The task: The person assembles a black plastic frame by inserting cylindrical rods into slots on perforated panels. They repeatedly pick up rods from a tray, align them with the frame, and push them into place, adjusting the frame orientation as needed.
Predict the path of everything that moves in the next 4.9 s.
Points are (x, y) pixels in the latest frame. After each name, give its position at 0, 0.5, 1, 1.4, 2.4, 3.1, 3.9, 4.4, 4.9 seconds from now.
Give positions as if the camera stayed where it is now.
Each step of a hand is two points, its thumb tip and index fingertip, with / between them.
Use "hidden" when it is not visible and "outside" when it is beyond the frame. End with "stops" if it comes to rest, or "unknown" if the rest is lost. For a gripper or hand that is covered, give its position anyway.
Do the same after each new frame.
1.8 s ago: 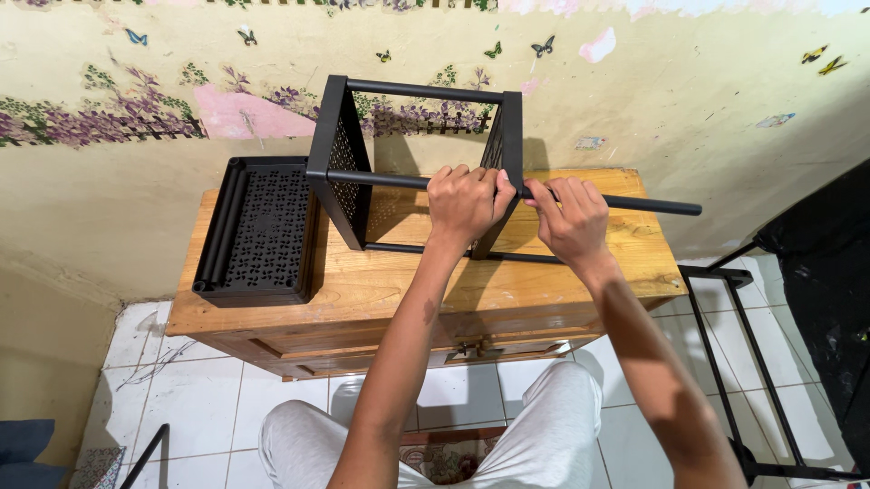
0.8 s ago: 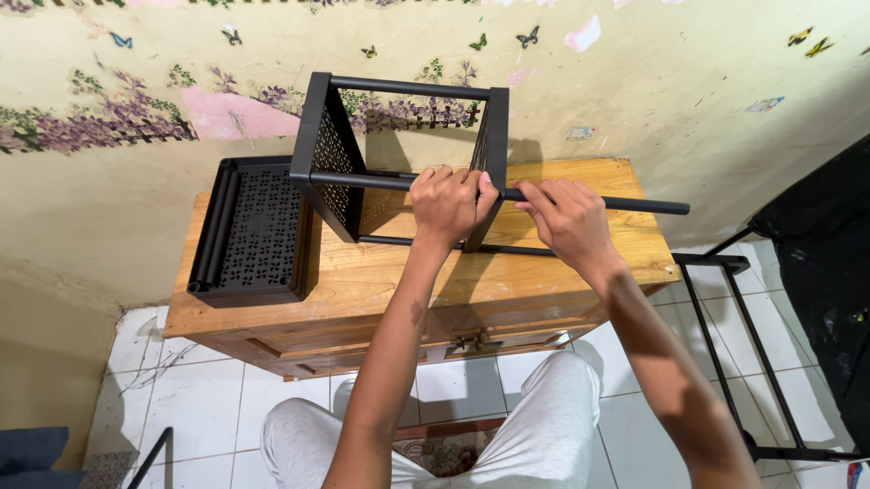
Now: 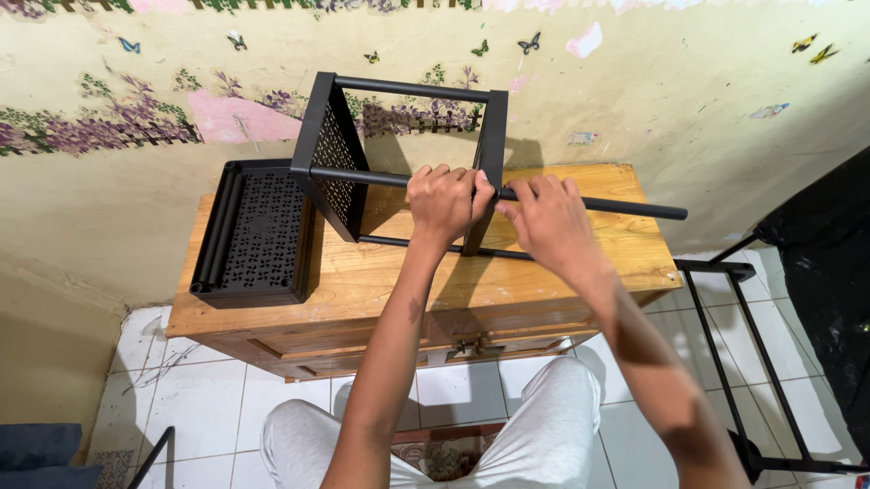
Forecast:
right hand: (504, 210)/(513, 190) (526, 174)/(524, 179) (520, 200)/(520, 196) (506, 197)/(509, 184) (507, 201)/(511, 185) (507, 199)/(528, 202) (507, 204)/(518, 198) (501, 194)/(510, 214) (523, 190)/(525, 189)

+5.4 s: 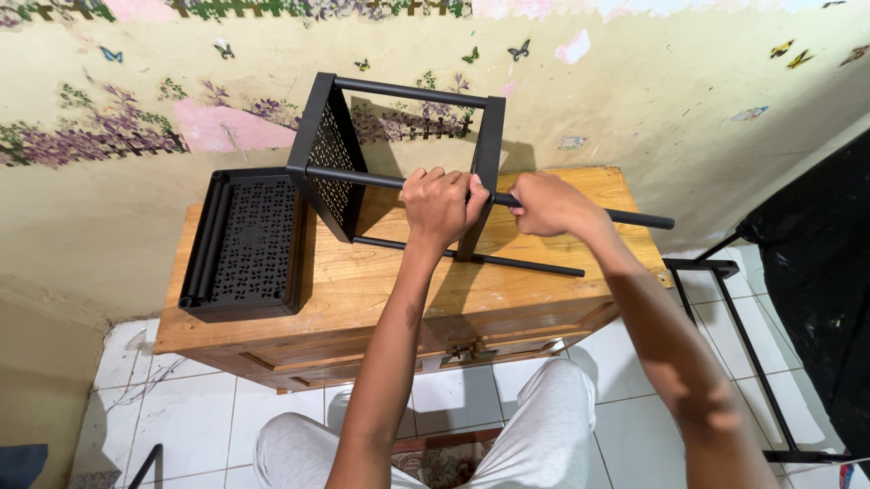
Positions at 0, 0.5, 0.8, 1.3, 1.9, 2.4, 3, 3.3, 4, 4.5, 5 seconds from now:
right hand: (527, 214)/(533, 211) (515, 206)/(518, 185) (522, 191)/(522, 201) (508, 213)/(513, 206) (507, 191)/(509, 190) (499, 207)/(504, 191) (525, 203)/(524, 209) (517, 211)/(520, 204) (534, 182)/(532, 190) (521, 202)/(526, 192) (527, 176)/(524, 187)

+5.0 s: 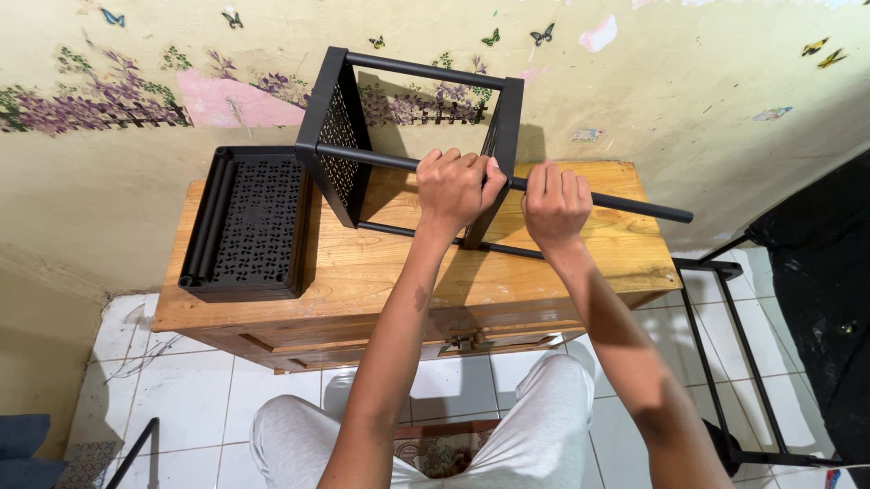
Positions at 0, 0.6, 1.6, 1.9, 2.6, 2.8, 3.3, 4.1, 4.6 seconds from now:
right hand: (548, 170)/(544, 182) (536, 188)/(539, 179) (529, 198)/(528, 184) (531, 196)/(534, 182) (529, 205)/(535, 195) (523, 203)/(532, 189) (536, 193)/(538, 196) (531, 162)/(529, 179) (523, 196)/(529, 182)

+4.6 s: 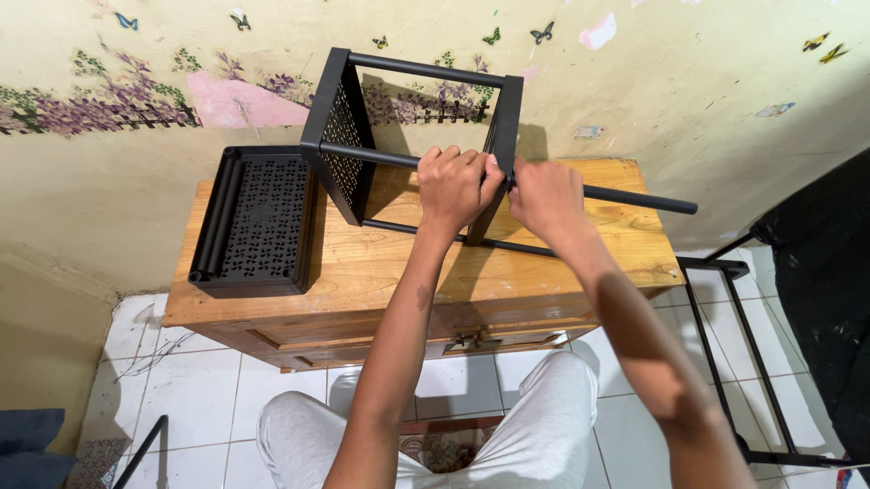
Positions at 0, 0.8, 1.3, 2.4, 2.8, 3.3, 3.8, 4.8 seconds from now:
black plastic rack frame: (411, 145) (413, 145) (409, 136) (417, 129) stops
black cylindrical rod: (604, 194) (602, 199) (591, 214) (391, 259) (309, 222) (234, 205) (234, 199) (225, 214)
left hand: (491, 156)/(481, 172) (493, 159)/(483, 173) (492, 148)/(480, 141) (283, 252)/(295, 233) (231, 265)/(214, 241) (186, 260)/(186, 238) (188, 257)/(182, 227) (275, 240)/(266, 218)
right hand: (519, 190)/(526, 176) (529, 201)/(549, 205) (561, 203)/(555, 200) (427, 287)/(418, 296) (324, 263)/(321, 265) (240, 244)/(241, 224) (221, 253)/(213, 231) (334, 239)/(328, 231)

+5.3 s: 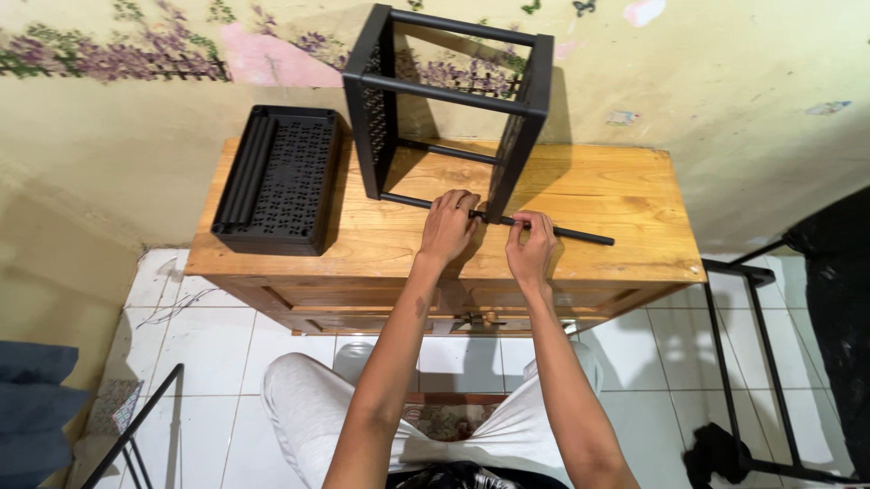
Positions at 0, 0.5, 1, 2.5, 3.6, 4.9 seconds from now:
black plastic rack frame: (447, 111) (443, 114) (450, 124) (456, 164) stops
black cylindrical rod: (557, 231) (556, 234) (566, 249) (617, 243) stops
left hand: (476, 218)/(476, 198) (482, 223)/(482, 212) (491, 235)/(489, 224) (525, 236)/(518, 226) (535, 212)/(513, 178) (538, 235)/(515, 187)
right hand: (517, 222)/(515, 213) (502, 230)/(508, 217) (507, 241)/(513, 234) (537, 238)/(539, 228) (544, 233)/(543, 222) (543, 235)/(549, 231)

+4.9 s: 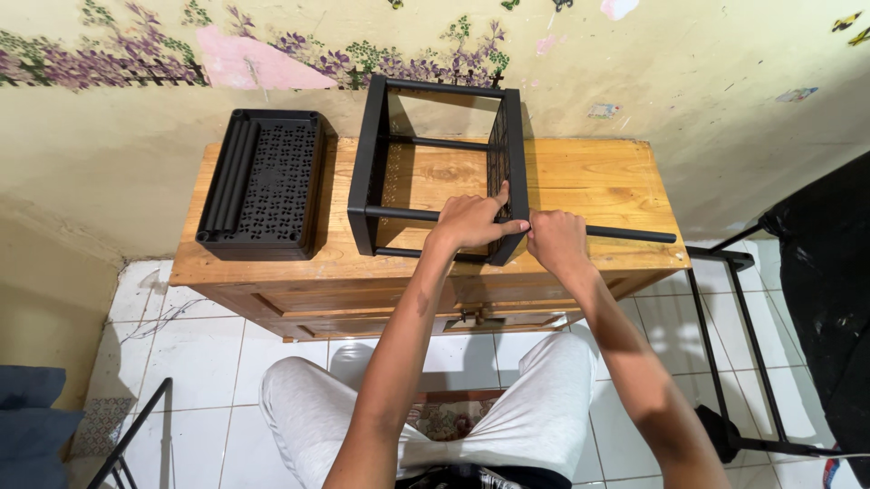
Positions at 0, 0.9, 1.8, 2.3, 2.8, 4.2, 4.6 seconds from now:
left hand: (526, 231)/(501, 184) (520, 230)/(500, 188) (513, 229)/(504, 189) (514, 230)/(504, 191) (511, 230)/(502, 189) (512, 223)/(503, 208) (512, 225)/(501, 206)
right hand: (531, 231)/(537, 227) (535, 217)/(538, 224) (535, 228)/(534, 219) (534, 216)/(535, 227) (530, 233)/(534, 217) (526, 229)/(529, 212) (535, 196)/(535, 220)

